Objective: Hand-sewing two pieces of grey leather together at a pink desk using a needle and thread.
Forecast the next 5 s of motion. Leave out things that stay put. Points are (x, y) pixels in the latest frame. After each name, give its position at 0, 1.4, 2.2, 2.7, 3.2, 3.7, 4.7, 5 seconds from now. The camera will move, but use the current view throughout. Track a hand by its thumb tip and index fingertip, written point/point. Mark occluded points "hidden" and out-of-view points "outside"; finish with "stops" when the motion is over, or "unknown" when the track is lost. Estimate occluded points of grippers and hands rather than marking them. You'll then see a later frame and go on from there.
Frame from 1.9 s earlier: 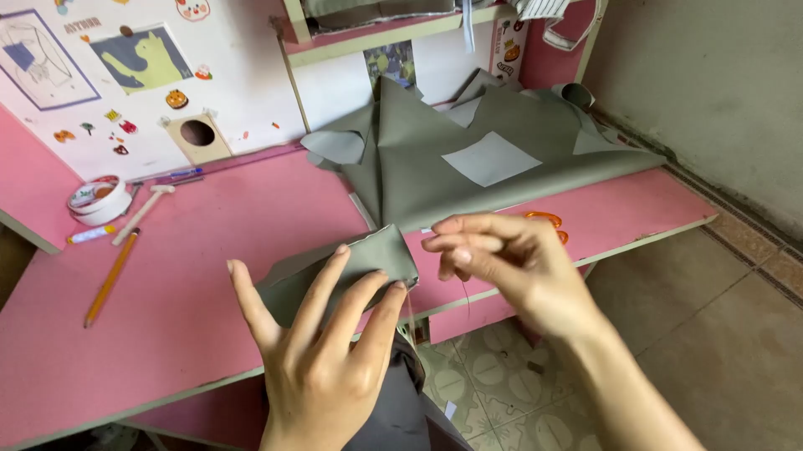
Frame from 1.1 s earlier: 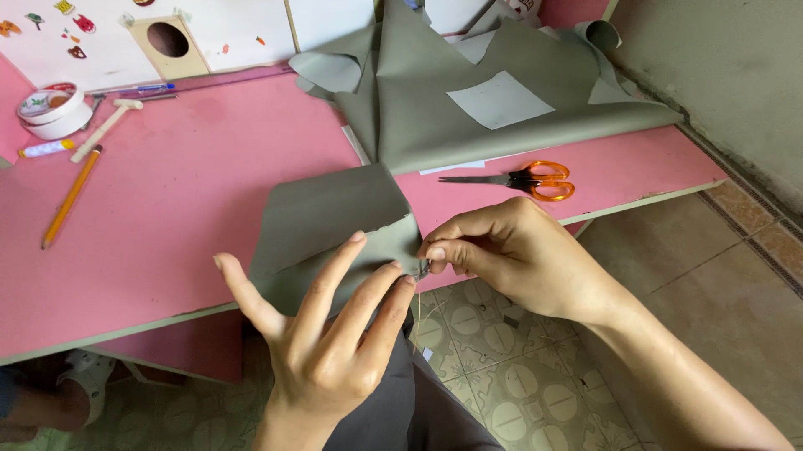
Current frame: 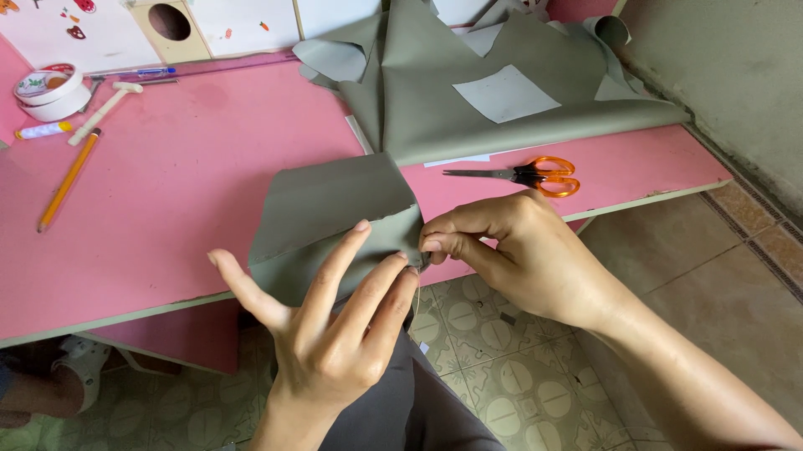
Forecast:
sewing needle with thread: (422, 251) (418, 255) (418, 257) (412, 269) (421, 261) (412, 269) (426, 270) (427, 274)
right hand: (431, 239)/(425, 249) (424, 242)/(417, 253) (419, 242)/(416, 256) (420, 263)/(411, 262) (428, 251)/(420, 258) (423, 259)/(419, 265) (449, 285)/(428, 259) (441, 287)/(418, 289)

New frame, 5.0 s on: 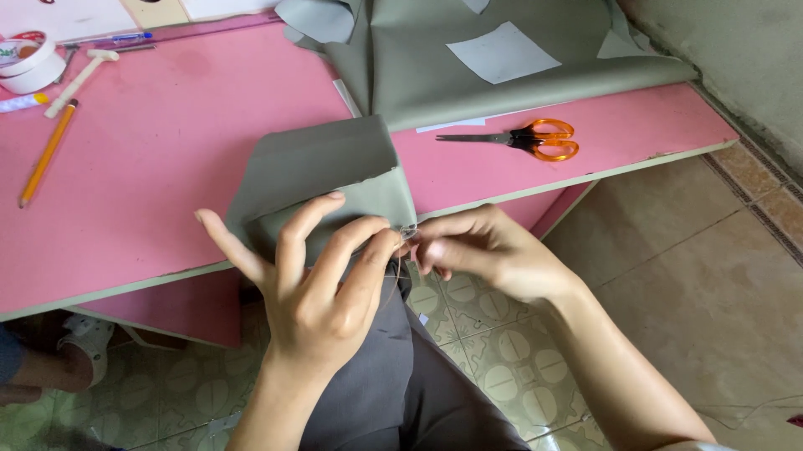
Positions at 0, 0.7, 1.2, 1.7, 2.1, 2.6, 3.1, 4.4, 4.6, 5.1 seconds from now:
grey leather pouch: (324, 187) (334, 188) (332, 171) (308, 162) (300, 165) (311, 178) (322, 185) (355, 187) (363, 186) (364, 178)
sewing needle with thread: (412, 239) (417, 254) (439, 203) (418, 177) (439, 188) (471, 231) (447, 272) (436, 247) stops
left hand: (378, 218)/(386, 251) (382, 228)/(393, 250) (409, 194)/(406, 219) (387, 176)/(385, 195) (363, 186)/(369, 198) (382, 205)/(378, 228) (386, 217)/(384, 247) (414, 232)/(415, 251) (400, 240)/(419, 254) (412, 231)/(414, 249)
right hand: (426, 252)/(404, 255) (419, 261)/(430, 270) (461, 200)/(456, 212) (441, 179)/(429, 170) (445, 195)/(442, 187) (471, 234)/(474, 251) (445, 277)/(448, 281) (441, 249)/(458, 283) (447, 254)/(448, 289) (440, 244)/(459, 279)

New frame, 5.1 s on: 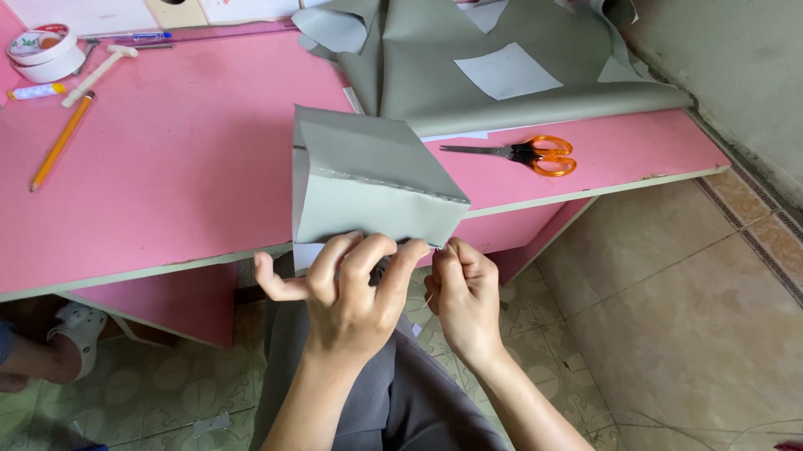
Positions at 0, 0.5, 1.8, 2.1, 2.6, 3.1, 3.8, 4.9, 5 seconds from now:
grey leather pouch: (374, 179) (364, 185) (358, 182) (355, 179) (355, 179) (358, 190) stops
sewing needle with thread: (440, 248) (440, 241) (427, 252) (424, 248) (428, 248) (466, 262) (429, 249) stops
left hand: (417, 232)/(417, 249) (424, 233)/(427, 246) (405, 231)/(401, 246) (404, 229)/(399, 244) (413, 230)/(405, 253) (414, 253)/(410, 267) (411, 251)/(410, 259) stops
right hand: (442, 249)/(458, 283) (443, 237)/(450, 272) (435, 264)/(418, 257) (431, 258)/(413, 252) (435, 257)/(418, 254) (474, 261)/(466, 264) (436, 251)/(426, 244) stops

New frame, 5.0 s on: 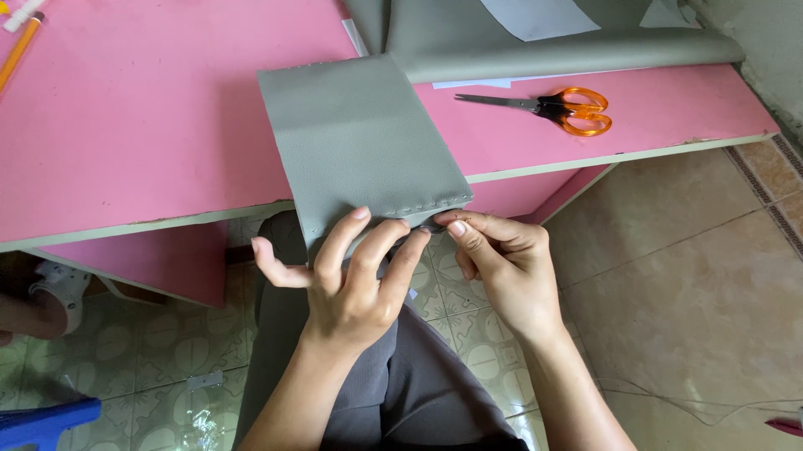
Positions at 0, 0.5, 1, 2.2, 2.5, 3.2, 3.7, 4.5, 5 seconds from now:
grey leather pouch: (360, 150) (359, 151) (356, 151) (347, 136) (343, 132) (341, 130) (342, 133) (357, 149) (368, 149)
sewing needle with thread: (444, 225) (444, 226) (425, 233) (438, 220) (432, 209) (429, 209) (430, 208) (454, 213) (461, 229)
left hand: (423, 230)/(420, 236) (422, 233)/(420, 235) (426, 229)/(413, 242) (404, 199)/(407, 217) (405, 198)/(406, 213) (403, 194)/(405, 212) (401, 199)/(408, 210) (433, 208)/(438, 220) (433, 213)/(439, 236)
right hand: (454, 226)/(439, 218) (451, 224)/(436, 220) (432, 229)/(421, 223) (449, 234)/(432, 233) (439, 222)/(424, 218) (437, 221)/(418, 210) (439, 219)/(419, 212) (460, 217)/(446, 231) (470, 226)/(462, 241)

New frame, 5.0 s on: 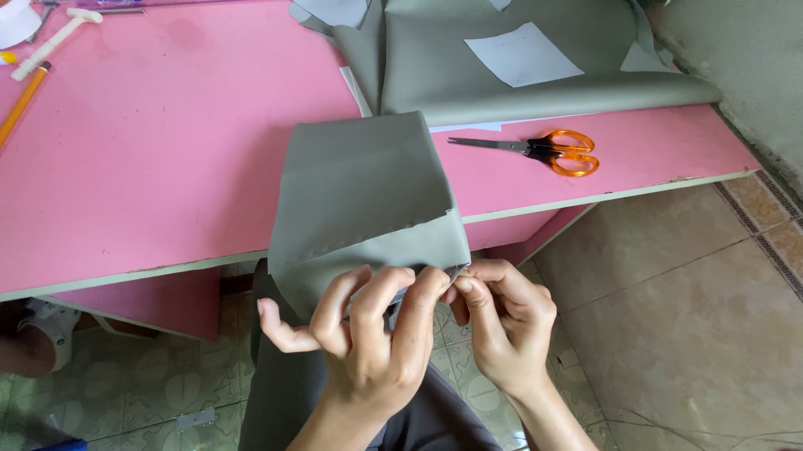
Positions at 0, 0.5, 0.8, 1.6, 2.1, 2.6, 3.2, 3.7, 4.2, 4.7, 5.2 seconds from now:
grey leather pouch: (365, 204) (366, 200) (361, 197) (376, 190) (378, 194) (373, 195) (376, 174) (380, 175) (389, 189) (384, 189) (392, 171)
sewing needle with thread: (457, 277) (447, 275) (444, 277) (451, 274) (441, 275) (503, 269) (622, 349) (603, 332) (477, 247) (490, 231) (477, 239)
left hand: (428, 266)/(435, 286) (437, 268)/(433, 271) (429, 265)/(432, 270) (422, 263)/(440, 271) (414, 270)/(429, 285) (412, 282)/(421, 294) (410, 242)/(425, 261) (429, 250)/(436, 260) (405, 255)/(322, 256) (324, 255)/(325, 248) (479, 331)/(456, 220)
right hand: (465, 275)/(458, 288) (452, 280)/(445, 283) (447, 289)/(433, 300) (453, 281)/(440, 279) (449, 275)/(465, 268) (518, 266)/(503, 264) (625, 353)/(617, 370) (596, 332)/(591, 342) (481, 255)/(477, 255) (491, 239)/(481, 242) (481, 253)/(475, 242)

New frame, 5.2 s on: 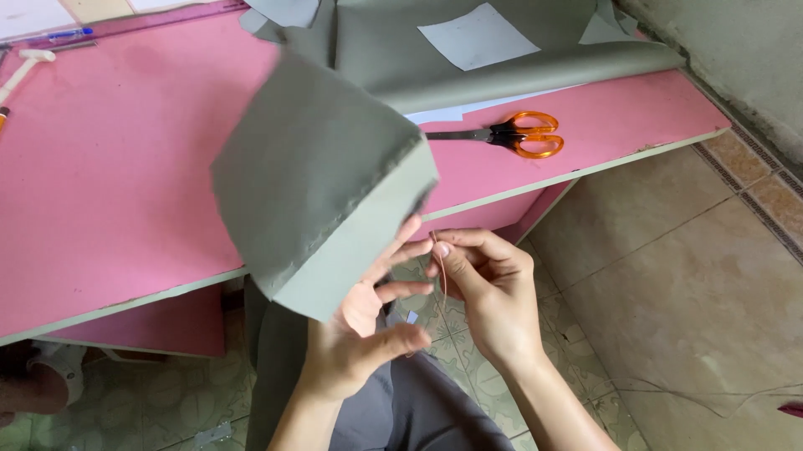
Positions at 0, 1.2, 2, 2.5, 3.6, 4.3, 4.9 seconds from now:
grey leather pouch: (324, 185) (273, 207) (274, 207) (272, 207) (497, 228) (226, 203) (228, 211)
sewing needle with thread: (434, 238) (366, 257) (363, 254) (362, 253) hidden (382, 237) (341, 247)
left hand: (425, 335)/(400, 225) (336, 255)/(327, 248) (337, 254)/(325, 248) (334, 255)/(323, 243) (369, 277)/(385, 253) (295, 239)/(308, 229) (293, 246)/(313, 237)
right hand: (439, 251)/(432, 241) (374, 262)/(374, 278) (369, 260)/(364, 273) (370, 260)/(362, 271) (407, 271)/(406, 276) (396, 250)/(382, 264) (352, 249)/(344, 268)

